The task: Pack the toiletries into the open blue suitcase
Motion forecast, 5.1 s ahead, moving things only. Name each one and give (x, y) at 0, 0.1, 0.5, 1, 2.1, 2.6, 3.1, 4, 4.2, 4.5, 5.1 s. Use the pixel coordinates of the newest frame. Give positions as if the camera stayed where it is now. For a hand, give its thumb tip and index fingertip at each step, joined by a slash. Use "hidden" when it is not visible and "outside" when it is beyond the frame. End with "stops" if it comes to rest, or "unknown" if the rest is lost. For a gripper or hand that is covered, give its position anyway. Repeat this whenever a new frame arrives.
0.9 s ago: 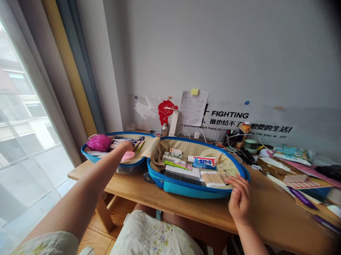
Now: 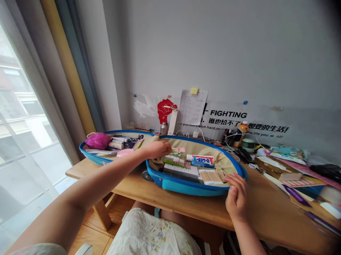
slim green and pink box: (173, 150) (179, 162) (181, 169) (180, 168) (176, 166) stops
slim green and pink box: (139, 145) (139, 145) (139, 145) (139, 145) (137, 148) (181, 156) (181, 170) (176, 170) stops
left hand: (167, 152)/(169, 149) (172, 162)/(174, 158) (175, 169)/(177, 166) (174, 170)/(179, 163) (142, 145)/(140, 143) (172, 158)/(172, 155) (176, 174)/(176, 168) (125, 149)/(132, 143) (117, 160)/(128, 151) (118, 160)/(129, 150) (127, 154)/(130, 148)

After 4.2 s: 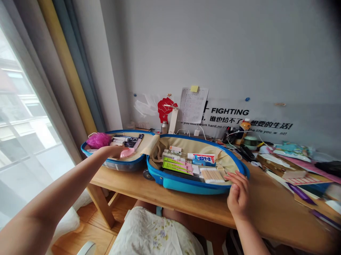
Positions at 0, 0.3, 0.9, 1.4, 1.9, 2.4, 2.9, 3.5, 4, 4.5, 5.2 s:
pink oval case: (127, 153) (127, 153) (128, 148) (163, 145) (177, 166) stops
small white tube: (116, 145) (116, 145) (116, 145) (116, 145) (116, 145) (116, 145) (116, 145) (118, 145) (118, 145) (153, 130) (176, 154)
left hand: (119, 160)/(129, 150) (120, 160)/(130, 150) (128, 153)/(131, 147) (152, 147)/(159, 140) (171, 169)/(175, 163) (181, 169)/(183, 160) (180, 170)/(184, 160) (124, 137)/(126, 137) (119, 148)/(121, 144) (151, 134)/(153, 129) (174, 155)/(176, 153)

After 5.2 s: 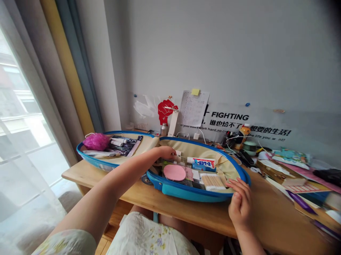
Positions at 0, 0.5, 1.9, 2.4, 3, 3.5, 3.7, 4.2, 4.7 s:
small white tube: (116, 143) (116, 143) (117, 144) (140, 132) (173, 151) (172, 152) stops
left hand: (174, 158)/(175, 157) (173, 151)/(174, 150) (118, 146)/(121, 145) (140, 136)/(141, 131) (169, 153)/(172, 151) (173, 154)/(173, 151) (169, 143)/(169, 139) (117, 140)/(124, 137) (123, 143)/(124, 140)

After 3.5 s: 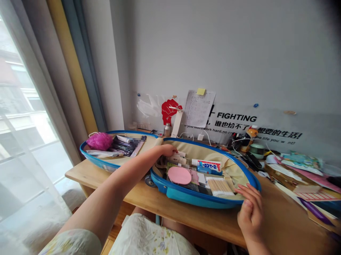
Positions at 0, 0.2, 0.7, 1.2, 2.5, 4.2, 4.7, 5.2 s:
small white tube: (123, 139) (123, 139) (124, 140) (125, 140) (179, 147) (175, 152) stops
magenta bath pouf: (100, 141) (100, 141) (100, 141) (100, 141) (100, 141) (102, 141) (102, 142) (157, 119)
left hand: (177, 156)/(177, 153) (173, 144)/(173, 140) (120, 140)/(127, 137) (126, 143)/(128, 140) (181, 155)/(182, 151) (106, 140)/(102, 132) (98, 141)/(98, 136) (150, 121)/(150, 117)

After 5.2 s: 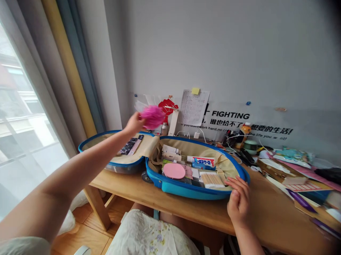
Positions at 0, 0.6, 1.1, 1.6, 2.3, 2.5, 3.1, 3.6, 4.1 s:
magenta bath pouf: (152, 118) (209, 160) stops
flat white packet: (101, 152) (101, 152) (101, 152) (101, 152) (106, 151) (104, 150) (122, 134) (189, 153) (191, 158)
left hand: (145, 120)/(146, 116) (203, 160)/(204, 155) (204, 167)/(211, 157) unknown

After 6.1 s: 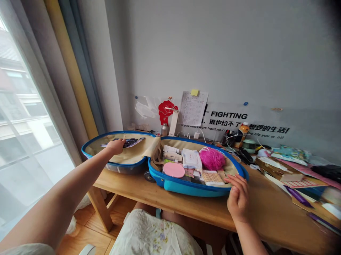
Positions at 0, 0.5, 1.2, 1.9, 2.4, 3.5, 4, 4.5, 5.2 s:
blue suitcase: (160, 162) (160, 162) (160, 162) (160, 162) (159, 160) (191, 164) stops
dark toothbrush multipack: (126, 142) (147, 132) (172, 160) (173, 160) (172, 160) (209, 165) hidden hidden (157, 146)
left hand: (120, 148)/(124, 143) (135, 138)/(144, 129) (157, 160)/(171, 156) (173, 168)/(176, 158) (125, 166)/(127, 159) (165, 178)/(170, 175) (130, 164)/(133, 156) (131, 163)/(133, 155) (130, 163)/(132, 153)
right hand: (234, 188)/(223, 179) (234, 188)/(224, 180) (234, 188)/(224, 179) (234, 187)/(223, 180) (234, 186)/(224, 179) (215, 163)/(216, 164) unknown

